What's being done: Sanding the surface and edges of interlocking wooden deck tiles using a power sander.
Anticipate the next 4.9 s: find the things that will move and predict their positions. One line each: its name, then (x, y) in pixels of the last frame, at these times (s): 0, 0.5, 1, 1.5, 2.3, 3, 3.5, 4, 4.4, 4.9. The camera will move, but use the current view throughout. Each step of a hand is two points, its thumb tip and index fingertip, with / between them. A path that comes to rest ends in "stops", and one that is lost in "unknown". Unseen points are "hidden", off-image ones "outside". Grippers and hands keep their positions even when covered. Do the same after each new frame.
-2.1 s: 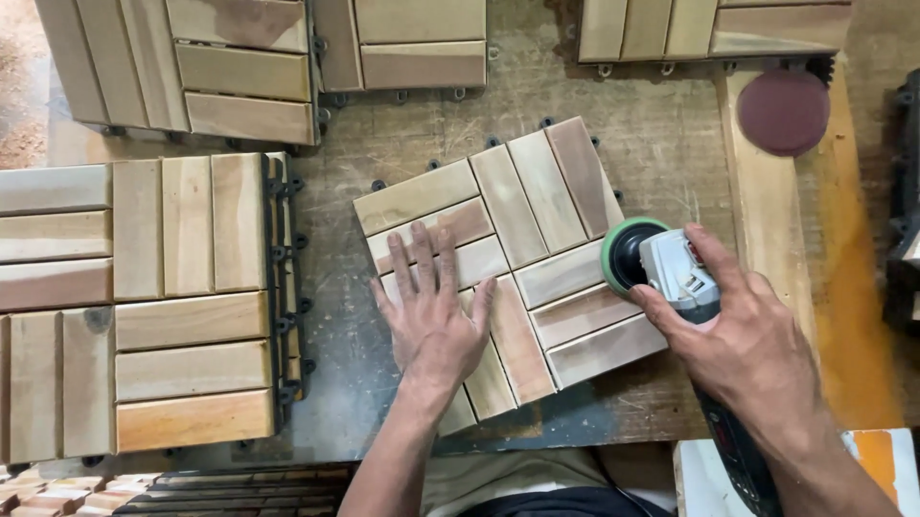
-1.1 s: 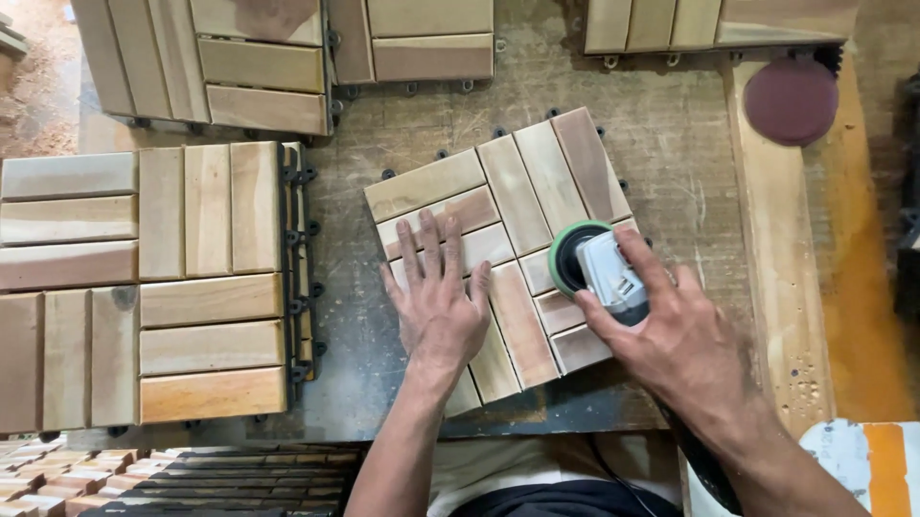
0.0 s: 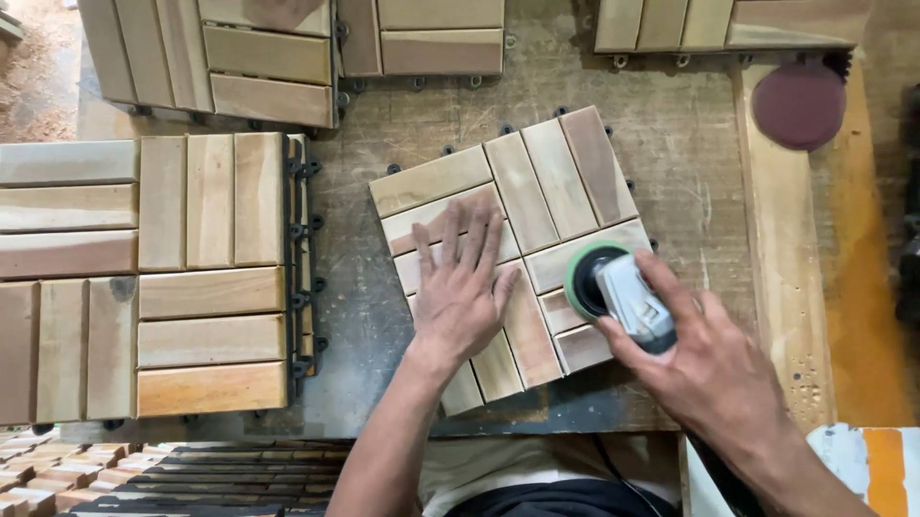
power sander with green pad: (644, 319) (655, 363) (645, 335) (675, 310) (596, 300) (626, 284) (626, 331) (640, 346) (724, 307) (691, 309)
left hand: (520, 269)/(498, 209) (605, 233)/(610, 179) (514, 300)/(493, 248) (502, 307)/(465, 257) stops
right hand: (615, 335)/(648, 249) (620, 384)/(659, 292) (610, 368)/(648, 271) (634, 330)/(674, 246) (565, 324)/(594, 238) (594, 299)/(626, 218) (594, 358)/(628, 263) (607, 372)/(646, 281) (675, 313)/(724, 244) (649, 317)/(693, 245)

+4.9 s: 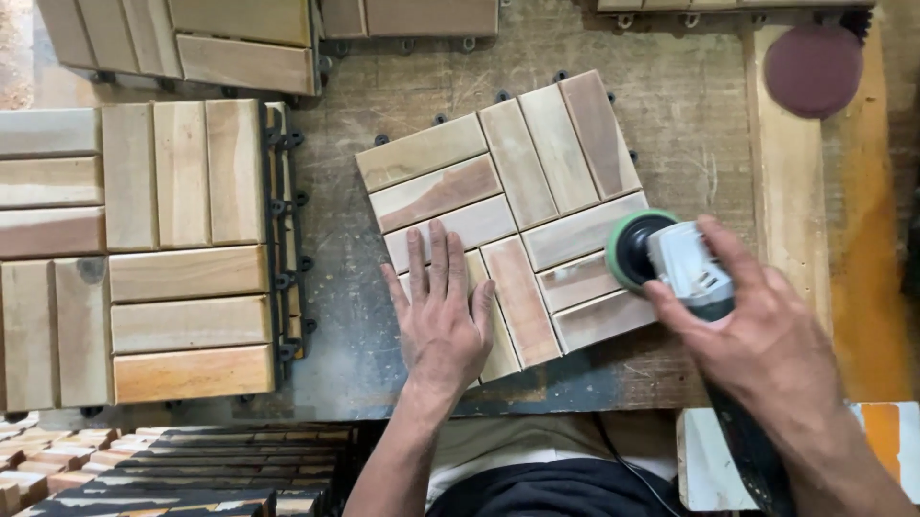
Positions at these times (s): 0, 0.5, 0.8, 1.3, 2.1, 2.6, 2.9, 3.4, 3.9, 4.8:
power sander with green pad: (697, 284) (649, 285) (631, 253) (681, 247) (674, 255) (626, 269) (618, 296) (618, 324) (702, 303) (705, 261)
left hand: (492, 283)/(452, 231) (523, 300)/(461, 239) (529, 301)/(490, 234) (486, 260)/(458, 208) (478, 258)/(461, 209) stops
right hand: (653, 293)/(700, 217) (613, 307)/(652, 217) (591, 269)/(632, 183) (630, 254)/(681, 171) (626, 261)/(700, 197) (588, 293)/(634, 197) (582, 334)/(625, 229) (583, 360)/(622, 256) (658, 325)/(711, 235) (664, 274)/(716, 192)

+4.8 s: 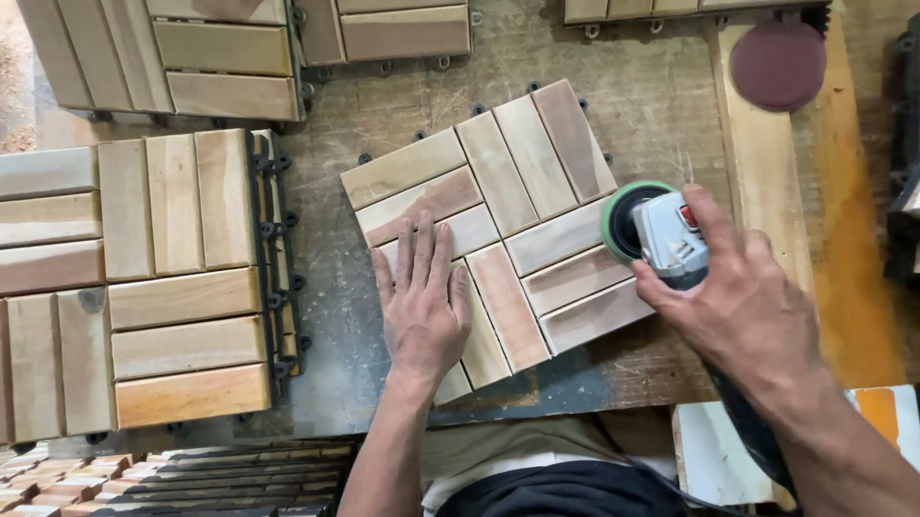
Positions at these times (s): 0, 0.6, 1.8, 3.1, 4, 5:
power sander with green pad: (678, 258) (698, 332) (716, 267) (685, 297) (638, 357) (635, 252)
right hand: (639, 273)/(684, 192) (662, 358)/(699, 263) (671, 281)/(720, 193) (645, 330)/(687, 229) (608, 397)/(638, 285) (592, 275)/(629, 188)

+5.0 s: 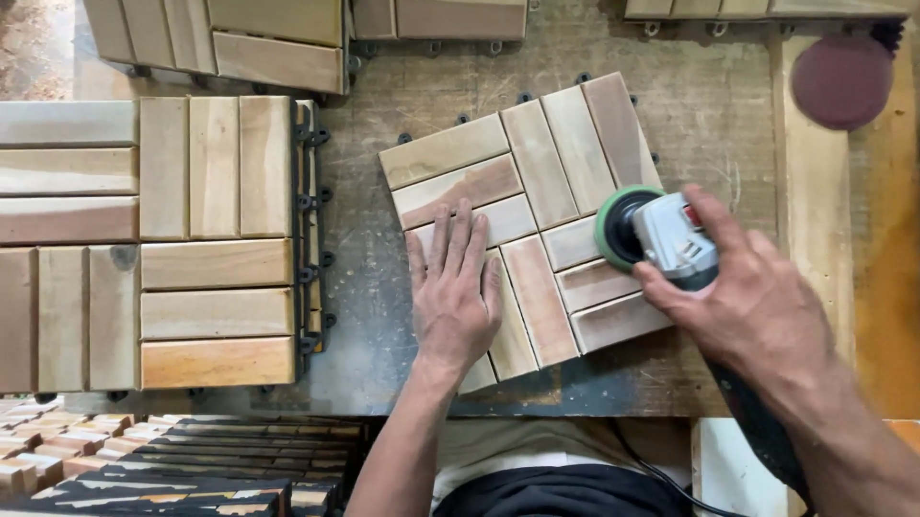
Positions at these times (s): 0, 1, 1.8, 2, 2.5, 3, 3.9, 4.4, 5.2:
power sander with green pad: (683, 258) (561, 264) (573, 241) (583, 303) (614, 371) (605, 367) (618, 349) (590, 364) (586, 317)
left hand: (495, 261)/(479, 212) (468, 265)/(438, 216) (464, 264)/(437, 215) stops
right hand: (637, 279)/(682, 193) (534, 293)/(558, 197) (544, 282)/(571, 181) (563, 339)/(579, 236) (596, 414)/(599, 311) (586, 408)/(590, 307) (595, 397)/(606, 297) (571, 398)/(576, 299) (567, 367)/(577, 266)

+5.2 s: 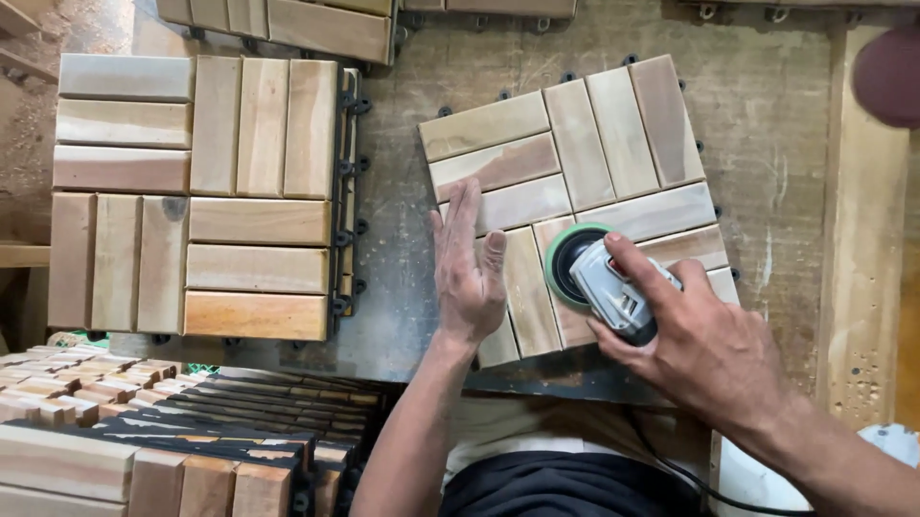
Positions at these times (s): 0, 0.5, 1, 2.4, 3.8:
power sander with green pad: (618, 299) (629, 320) (636, 282) (584, 325) (547, 275)
left hand: (497, 239)/(476, 187) (496, 239)/(477, 187) (499, 239)/(478, 187) (409, 241)/(449, 183) (378, 238)/(437, 180)
right hand: (594, 347)/(614, 247) (608, 365)/(616, 259) (618, 330)/(620, 224) (576, 369)/(559, 269) (544, 327)/(525, 224)

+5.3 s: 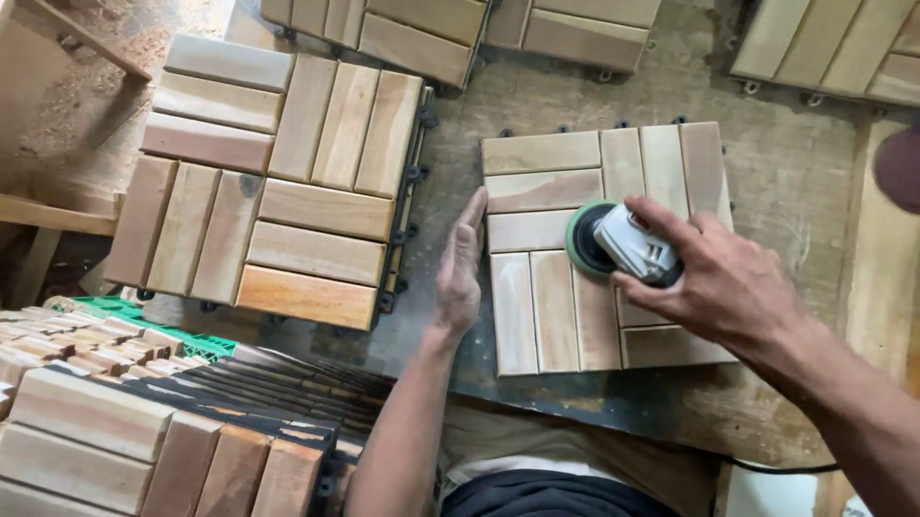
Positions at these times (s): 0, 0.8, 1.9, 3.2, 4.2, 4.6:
power sander with green pad: (641, 251) (708, 170) (689, 251) (736, 241) (769, 264) (757, 126)
left hand: (464, 229)/(480, 189) (582, 224)/(542, 167) (591, 217)/(544, 168) (588, 226)/(553, 158) (588, 227)/(555, 159) (594, 225)/(552, 167)
right hand: (617, 290)/(626, 201) (665, 181)/(704, 112) (664, 261)/(683, 195) (704, 257)/(740, 182) (737, 272)/(780, 201) (721, 129)/(766, 80)

